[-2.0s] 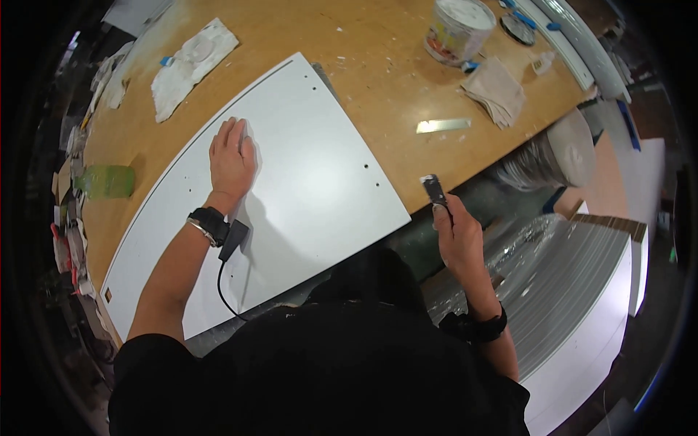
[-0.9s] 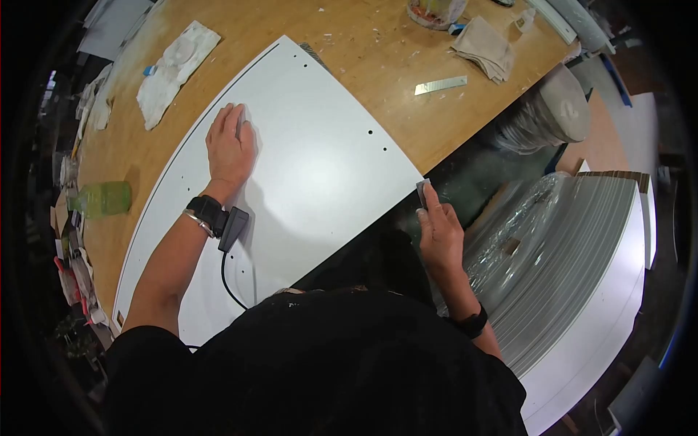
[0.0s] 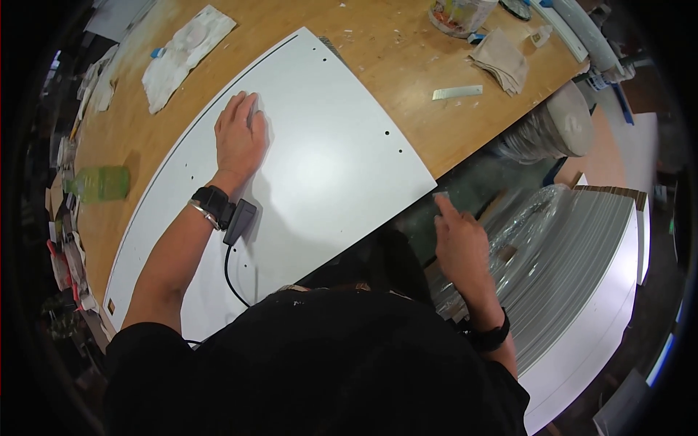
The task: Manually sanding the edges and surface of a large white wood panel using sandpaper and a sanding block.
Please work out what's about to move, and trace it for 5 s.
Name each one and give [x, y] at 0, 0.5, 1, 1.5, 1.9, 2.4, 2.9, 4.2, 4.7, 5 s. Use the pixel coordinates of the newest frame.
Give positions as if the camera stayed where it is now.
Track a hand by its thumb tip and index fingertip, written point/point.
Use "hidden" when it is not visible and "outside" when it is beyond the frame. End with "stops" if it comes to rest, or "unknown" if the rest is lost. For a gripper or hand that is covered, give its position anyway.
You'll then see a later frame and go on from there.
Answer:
dark-handled metal scraper: [442, 203] [423, 203] [438, 194] [447, 188] [439, 188] [477, 163] [430, 62] [461, 70] stops
folded beige cloth: [501, 60] [501, 60] [501, 60] [501, 60] [501, 60] [501, 60] [501, 60] [485, 44] [263, 198] [330, 72]
right hand: [439, 217]/[441, 193] [421, 223]/[424, 198] [433, 211]/[437, 186] [434, 203]/[448, 172] [428, 196]/[432, 181] [462, 153]/[464, 151] [422, 83]/[434, 48] [485, 52]/[487, 35] [281, 225]/[255, 198] [322, 82]/[330, 53]

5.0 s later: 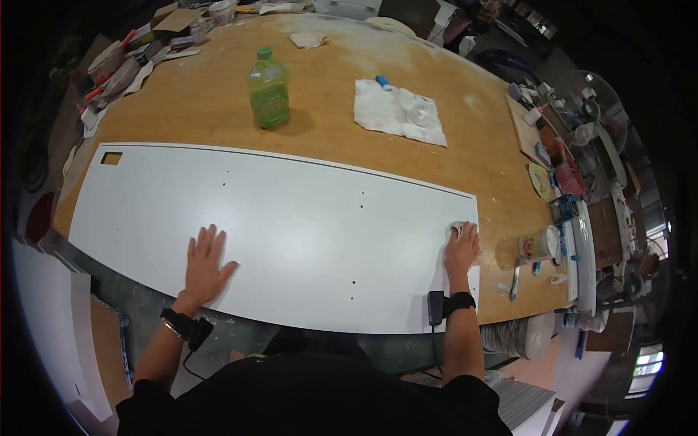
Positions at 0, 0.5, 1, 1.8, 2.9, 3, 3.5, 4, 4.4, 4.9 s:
folded beige cloth: [460, 232] [375, 181] [422, 204] [260, 171] [72, 215] [75, 239] [85, 189] [92, 202] [78, 212] [299, 290]
left hand: [232, 264]/[220, 234] [204, 246]/[193, 222] [217, 243]/[205, 220] [113, 248]/[105, 231] [115, 284]/[119, 269] [109, 281]/[111, 269] [79, 247]/[78, 238] [76, 251]/[81, 245] stops
right hand: [449, 231]/[465, 219] [356, 192]/[362, 174] [414, 209]/[421, 192] [268, 170]/[282, 153] [92, 225]/[83, 210] [97, 252]/[84, 238] [100, 193]/[99, 179] [114, 215]/[104, 196] [92, 226]/[84, 210] [297, 284]/[313, 284]

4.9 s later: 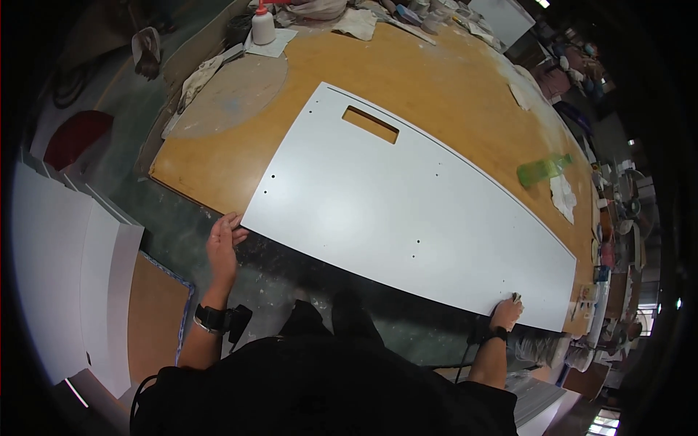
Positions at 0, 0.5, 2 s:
folded beige cloth: [513, 301] [317, 243] [540, 284]
large white wood panel: [447, 218] [447, 218] [445, 273]
left hand: [223, 220]/[233, 213] [236, 244]/[235, 231] [355, 322]/[350, 308]
right hand: [510, 297]/[516, 297] [307, 261]/[292, 238] [530, 289]/[541, 275]

